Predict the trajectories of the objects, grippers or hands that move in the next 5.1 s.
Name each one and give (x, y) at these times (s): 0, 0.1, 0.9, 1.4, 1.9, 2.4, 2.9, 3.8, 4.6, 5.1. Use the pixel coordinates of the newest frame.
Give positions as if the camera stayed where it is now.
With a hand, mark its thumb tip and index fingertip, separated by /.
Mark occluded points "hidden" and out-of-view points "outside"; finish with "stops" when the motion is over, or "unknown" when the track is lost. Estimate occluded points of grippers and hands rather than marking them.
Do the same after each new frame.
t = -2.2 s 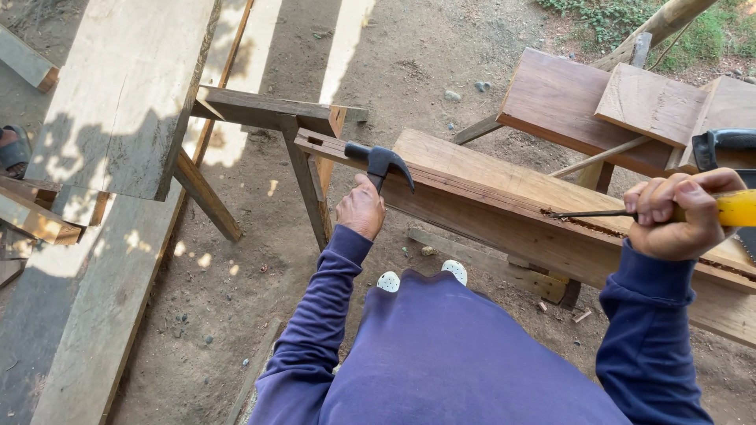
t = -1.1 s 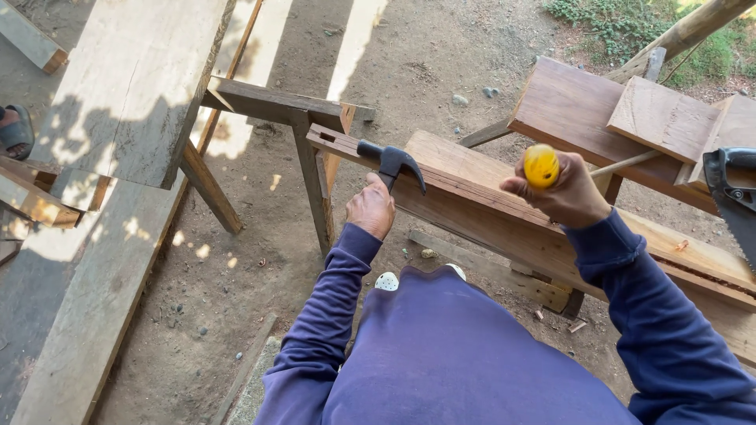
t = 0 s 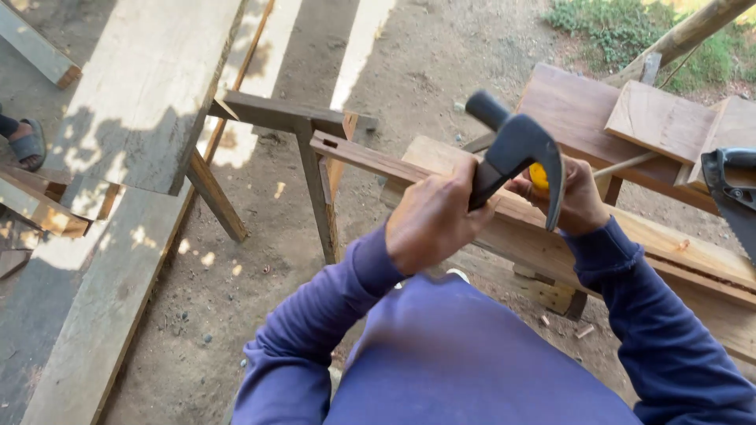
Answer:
black claw hammer: (488, 177) (490, 165) (480, 187) (401, 187) (402, 194) (402, 191) (403, 193) (403, 191) (611, 216) (627, 216)
yellow-handled chisel: (541, 182) (539, 174) (523, 180) (513, 184) (483, 183) (471, 192) (666, 196) (627, 193) hidden hidden
left hand: (490, 206)/(474, 182) (499, 200)/(479, 172) (473, 209)/(461, 189) (408, 208)/(392, 201) (415, 202)/(387, 206) (410, 202)/(386, 205) (412, 203)/(388, 204) (411, 200)/(388, 202) (617, 241)/(580, 194) (632, 246)/(594, 193)
right hand: (510, 185)/(515, 165) (507, 182)/(517, 161) (487, 184)/(488, 168) (484, 174)/(499, 167) (458, 178)/(470, 168) (455, 195)/(456, 181) (643, 174)/(656, 185) (598, 170)/(609, 182) (592, 189)/(589, 175) (561, 191)/(570, 173)

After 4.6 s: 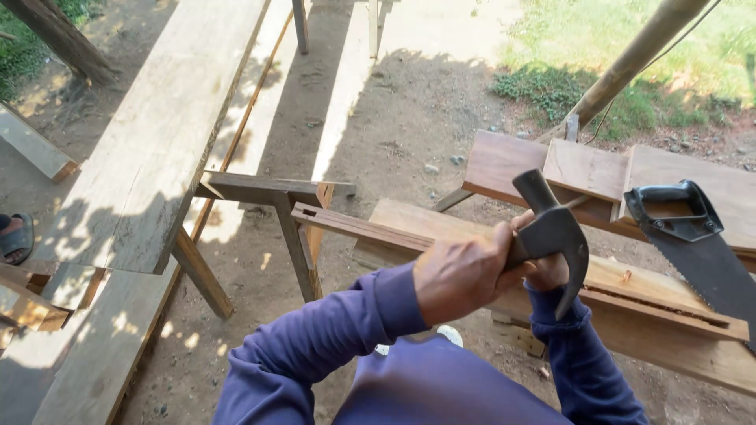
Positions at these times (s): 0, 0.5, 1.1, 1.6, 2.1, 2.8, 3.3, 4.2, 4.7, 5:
black claw hammer: (522, 246) (530, 244) (522, 251) (513, 257) (512, 247) (523, 248) (513, 201) (466, 211) (464, 225) (388, 171)
yellow-handled chisel: hidden hidden (539, 261) (537, 259) (534, 256) (525, 272) (528, 240) (504, 230) (496, 234) (495, 230)
left hand: (528, 265)/(499, 231) (536, 266)/(505, 229) (533, 273)/(501, 246) (522, 274)/(502, 243) (522, 263)/(490, 235) (524, 273)/(507, 235) (529, 228)/(487, 209) (485, 230)/(452, 224) (479, 244)/(448, 234) (430, 190)/(408, 191)
right hand: (533, 234)/(530, 223) (512, 238)/(517, 223) (516, 250)/(520, 240) (509, 250)/(512, 243) (511, 249)/(512, 247) (516, 242)/(522, 232) (498, 244)/(500, 229) (477, 232)/(479, 208) (473, 238)/(474, 217) (468, 242)/(473, 235)

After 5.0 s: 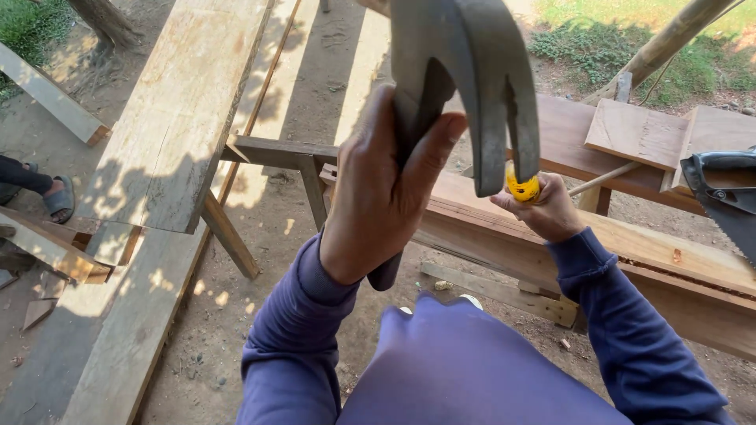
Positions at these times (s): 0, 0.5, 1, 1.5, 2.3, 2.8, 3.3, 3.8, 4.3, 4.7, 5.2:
black claw hammer: (416, 118) (428, 148) (455, 232) (403, 241) (431, 229) (425, 229) (427, 228) stops
yellow-handled chisel: (524, 190) (524, 196) (527, 192) (528, 186) (479, 208) (477, 220) (696, 211) (678, 220) (670, 221) (623, 198) (565, 200)
left hand: (467, 139)/(438, 143) (462, 170)/(438, 169) (473, 225)/(470, 239) (415, 264)/(422, 252) (447, 239)/(441, 239) (442, 241)/(437, 243) (443, 240)/(438, 240) stops
right hand: (494, 203)/(499, 195) (495, 204)/(507, 206) (497, 200)/(502, 197) (499, 200)/(509, 197) (452, 206)/(463, 193) (454, 219)/(461, 207) (708, 175)/(714, 198) (668, 198)/(675, 215) (656, 200)/(664, 214) (595, 181)/(605, 186) (526, 195)/(541, 201)

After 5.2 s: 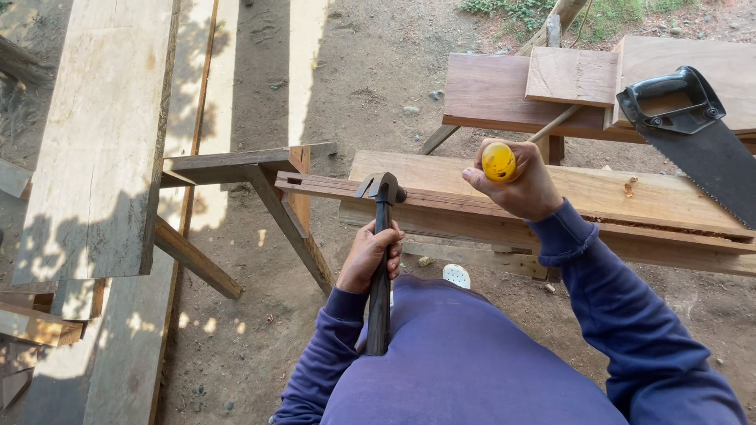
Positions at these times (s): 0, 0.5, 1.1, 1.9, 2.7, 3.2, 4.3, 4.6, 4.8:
black claw hammer: (382, 222) (390, 211) (474, 214) (469, 152) (476, 200) (477, 210) (472, 218) (415, 167) (467, 202)
yellow-handled chisel: (502, 170) (519, 169) (513, 212) (516, 188) (517, 196) hidden hidden (491, 188) (495, 191)
left hand: (401, 231)/(396, 231) (405, 230)/(397, 221) (467, 244)/(443, 221) (480, 209)/(450, 183) (453, 233)/(443, 209) (453, 232)/(448, 208) (453, 240)/(445, 217) (437, 203)/(414, 179) (449, 226)/(439, 210)
right hand: (465, 173)/(480, 176) (482, 173)/(493, 178) (486, 189)/(489, 179) (492, 192)/(496, 191) (487, 194)/(493, 187) (481, 192)/(490, 188) (486, 187)/(486, 178) (473, 196)/(482, 186) (476, 191)/(483, 182)

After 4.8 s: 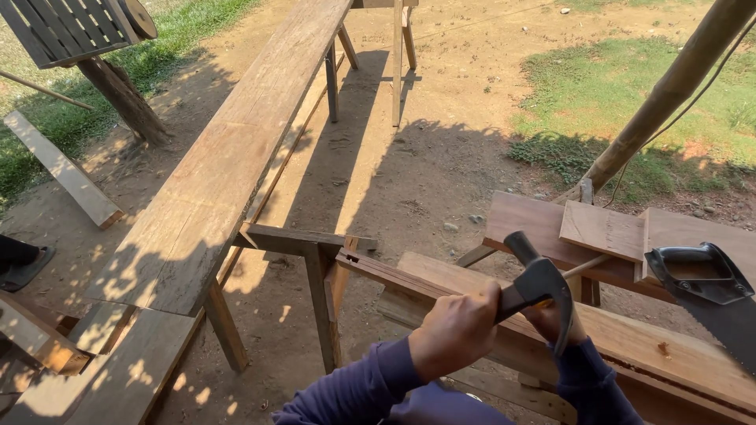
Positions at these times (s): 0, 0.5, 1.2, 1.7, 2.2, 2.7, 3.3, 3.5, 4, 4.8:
black claw hammer: (512, 300) (510, 305) (430, 302) (435, 306) (433, 304) (427, 301) (432, 305) stops
yellow-handled chisel: (531, 303) (541, 312) (537, 304) (506, 302) (493, 290) (467, 298) (661, 309) (610, 310) (475, 295) (465, 296)
left hand: (492, 318)/(485, 301) (490, 312)/(481, 296) (441, 311)/(419, 311) stops
right hand: (513, 299)/(521, 292) (513, 302)/(523, 299) (510, 297)/(522, 300) (482, 295)/(499, 292) (468, 284)/(480, 277) (438, 300)/(450, 291) (629, 290)/(634, 303) (573, 292)/(583, 299) (453, 294)/(459, 282) (447, 303)/(456, 297)

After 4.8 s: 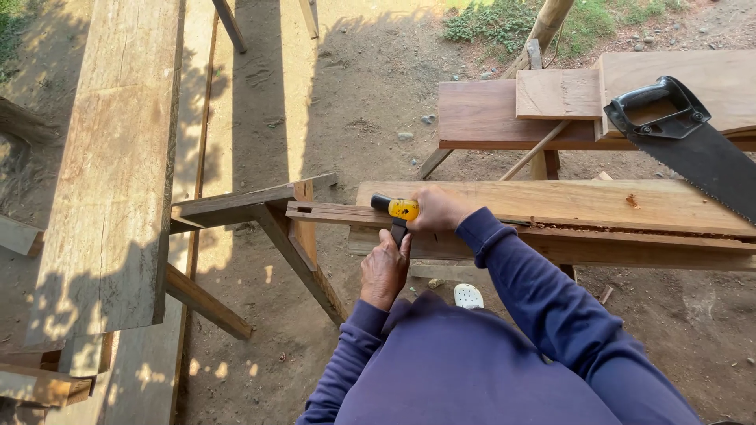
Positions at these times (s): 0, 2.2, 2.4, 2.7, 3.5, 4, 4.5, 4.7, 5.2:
black claw hammer: (398, 231) (393, 228) (393, 227) (394, 227) (399, 195) (518, 213) (532, 229) (525, 181) (508, 185)
yellow-handled chisel: (428, 213) (581, 191) (578, 191) (573, 188) (546, 188) (547, 206) (533, 191) (544, 195) (540, 191)
left hand: (409, 236)/(389, 246) (404, 234)/(385, 244) (404, 234)/(385, 244) (405, 234)/(386, 244) (414, 205)/(400, 216) (532, 238)/(490, 226) (540, 253)/(508, 210) (543, 220)/(486, 202) (519, 219)/(471, 209)
right hand: (411, 225)/(419, 216) (556, 171)/(568, 178) (551, 172)/(565, 180) (544, 168)/(557, 176) (510, 178)/(519, 185) (509, 195)/(515, 187) (508, 193)/(515, 194) (511, 197)/(517, 193) (504, 193)/(510, 188)

